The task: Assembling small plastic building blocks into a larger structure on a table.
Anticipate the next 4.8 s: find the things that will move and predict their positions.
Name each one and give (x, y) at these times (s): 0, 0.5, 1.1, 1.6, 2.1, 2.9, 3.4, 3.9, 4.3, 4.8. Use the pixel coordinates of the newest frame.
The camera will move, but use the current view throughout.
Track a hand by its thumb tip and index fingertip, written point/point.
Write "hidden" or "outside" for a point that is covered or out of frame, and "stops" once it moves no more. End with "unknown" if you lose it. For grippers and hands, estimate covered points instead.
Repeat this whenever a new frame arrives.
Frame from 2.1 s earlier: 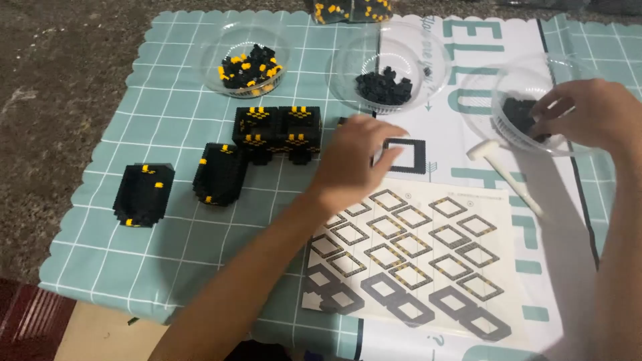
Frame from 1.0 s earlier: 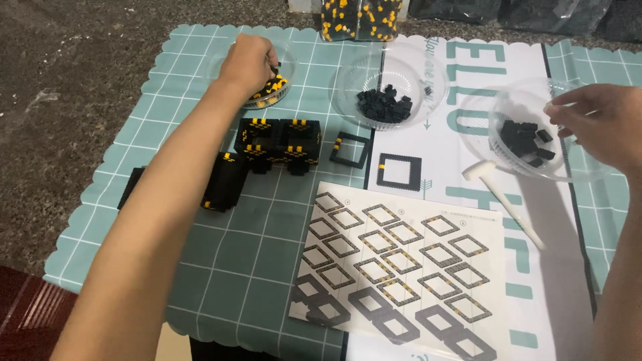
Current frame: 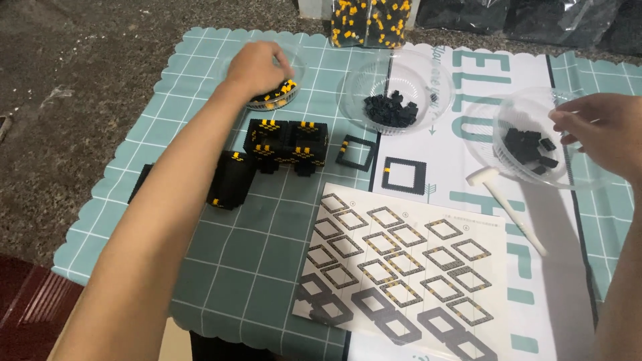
tiny yellow block: hidden hidden hidden hidden (425, 205) (428, 220) stops
left hand: (291, 73)/(286, 73) (293, 75)/(286, 71) (273, 56)/(281, 60) (390, 155)/(401, 157) (430, 210)/(431, 202) (424, 197)/(427, 196) (415, 185)/(427, 179) unknown
right hand: (553, 110)/(555, 115) (556, 107)/(559, 114) (564, 101)/(562, 110) (565, 100)/(549, 109) (444, 188)/(442, 181) (443, 198)/(436, 195) (442, 198)/(436, 192) (420, 221)/(411, 208) (423, 220)/(413, 212) (428, 207)/(425, 206)

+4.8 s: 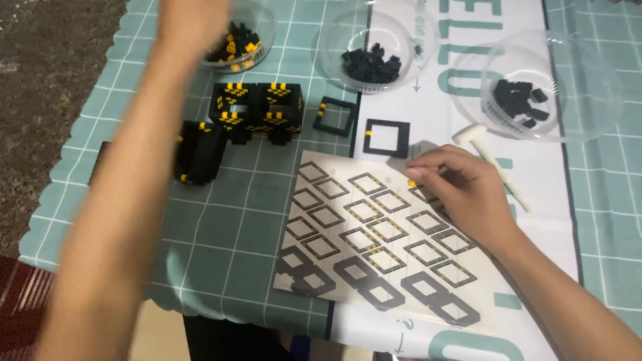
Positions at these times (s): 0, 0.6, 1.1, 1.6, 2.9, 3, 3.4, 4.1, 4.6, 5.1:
tiny yellow block: (412, 185) (412, 185) (413, 183) hidden (418, 158) (418, 159) (419, 160) stops
small black block: hidden (462, 136) (462, 131) (440, 150) (424, 165) stops
tiny black block: hidden (402, 158) (402, 167) (403, 174) stops
left hand: outside (406, 164)/(411, 153) (416, 188)/(420, 174) (397, 146)/(409, 135) (413, 163)/(414, 156) stops
right hand: (412, 170)/(408, 169) (467, 141)/(463, 132) (464, 139)/(466, 128) (446, 161)/(442, 144) (432, 173)/(431, 155) stops

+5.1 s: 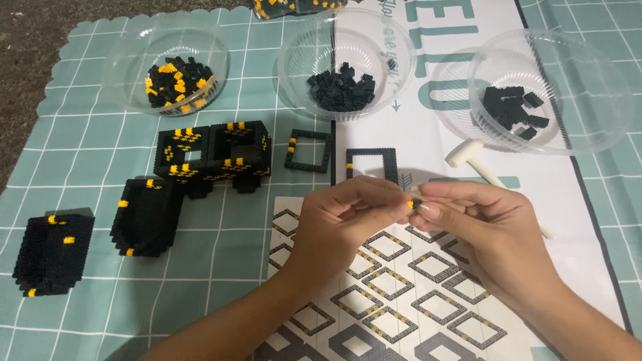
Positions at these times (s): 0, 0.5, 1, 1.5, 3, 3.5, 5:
tiny yellow block: (410, 205) (409, 203) (409, 203) (411, 206) (413, 209) (442, 170) (423, 190)
small black block: (416, 203) (416, 202) (415, 202) (416, 204) hidden hidden (429, 191)
tiny black block: (394, 219) (394, 219) (394, 219) (394, 219) (394, 219) (394, 219) (388, 188)
left hand: (404, 210)/(407, 202) (402, 210)/(406, 202) (402, 209)/(406, 205) (406, 213)/(405, 205) (408, 219)/(397, 204) (410, 231)/(407, 212) (394, 203)/(395, 174)
right hand: (428, 213)/(423, 190) (428, 213)/(421, 189) (426, 213)/(421, 189) (425, 213)/(417, 188) (426, 217)/(416, 195) (452, 175)/(438, 165) (435, 198)/(423, 182)

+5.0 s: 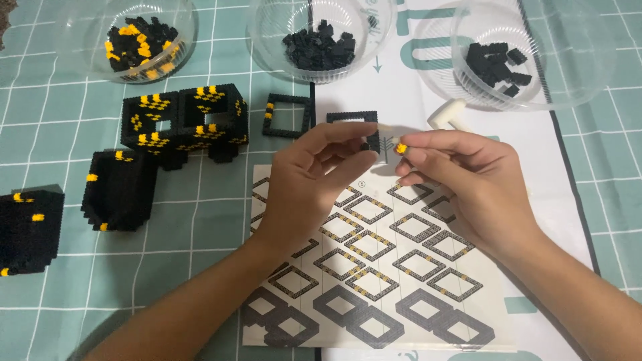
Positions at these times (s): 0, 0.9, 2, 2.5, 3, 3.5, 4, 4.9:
tiny yellow block: (401, 148) (399, 155) (396, 159) (395, 161) stops
small black block: (407, 149) (406, 155) (403, 159) (402, 159) stops
tiny black block: (365, 146) (376, 151) (385, 160) (386, 161) hidden hidden hidden hidden
left hand: (371, 162)/(372, 131) (374, 167)/(378, 141) (378, 171)/(382, 154) (382, 175)/(380, 155) (379, 174)/(373, 156) (374, 169)/(359, 152) stops
right hand: (413, 156)/(402, 141) (414, 161)/(409, 147) (412, 169)/(410, 153) (411, 169)/(409, 154) (407, 172)/(406, 155) stops

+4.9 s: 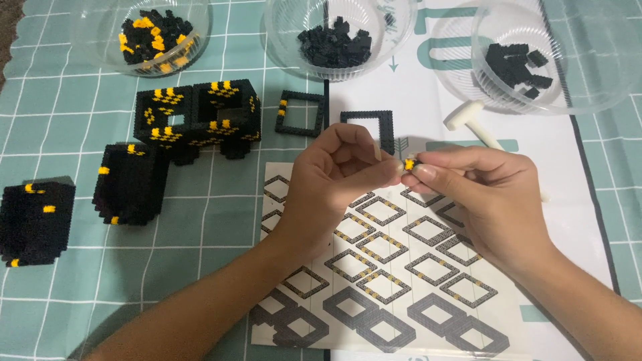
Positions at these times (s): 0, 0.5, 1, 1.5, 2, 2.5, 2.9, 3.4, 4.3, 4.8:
tiny yellow block: (409, 164) (408, 164) (411, 169) (410, 176) (411, 174) (398, 173) hidden hidden hidden hidden
small black block: (416, 162) (415, 162) (419, 168) (418, 180) (420, 174) hidden hidden hidden hidden hidden
left hand: (394, 174)/(376, 153) (393, 173)/(376, 155) (400, 180)/(391, 145) (397, 182)/(394, 145) (400, 178)/(397, 148) (407, 183)/(399, 162) (400, 180)/(400, 161) (415, 192)/(422, 183) stops
right hand: (425, 176)/(422, 157) (423, 176)/(420, 157) (424, 180)/(423, 149) (421, 186)/(417, 151) (426, 181)/(421, 150) (414, 180)/(417, 145) (574, 61)/(579, 45) (531, 79)/(537, 56) (552, 89)/(522, 61) (562, 80)/(524, 63)

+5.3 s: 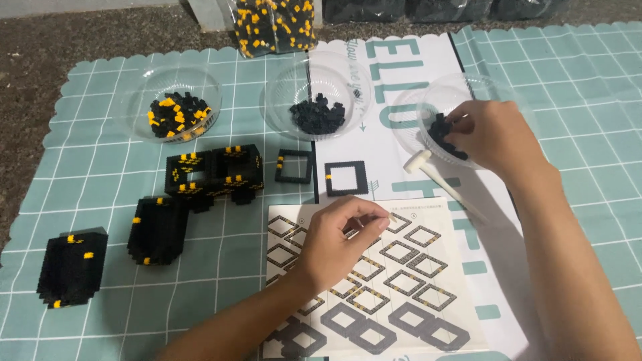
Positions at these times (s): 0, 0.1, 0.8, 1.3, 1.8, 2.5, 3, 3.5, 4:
small black block: hidden hidden hidden (352, 187) (356, 190) (363, 194) stops
oblong black block: hidden hidden hidden hidden (381, 196) (384, 184) (381, 185) (376, 189) (378, 191)
left hand: (383, 225)/(386, 219) (383, 225)/(386, 219) (358, 204)/(358, 197) (347, 194)/(348, 187) (351, 195)/(360, 189) (363, 204)/(363, 189) (359, 200)/(361, 188) stops
right hand: (456, 144)/(450, 129) (465, 144)/(450, 131) (429, 195)/(421, 177) (381, 219)/(376, 203) (391, 199)/(374, 183) (393, 191)/(382, 168) (390, 188)/(380, 175) (385, 199)/(377, 181) (384, 196)/(379, 185)

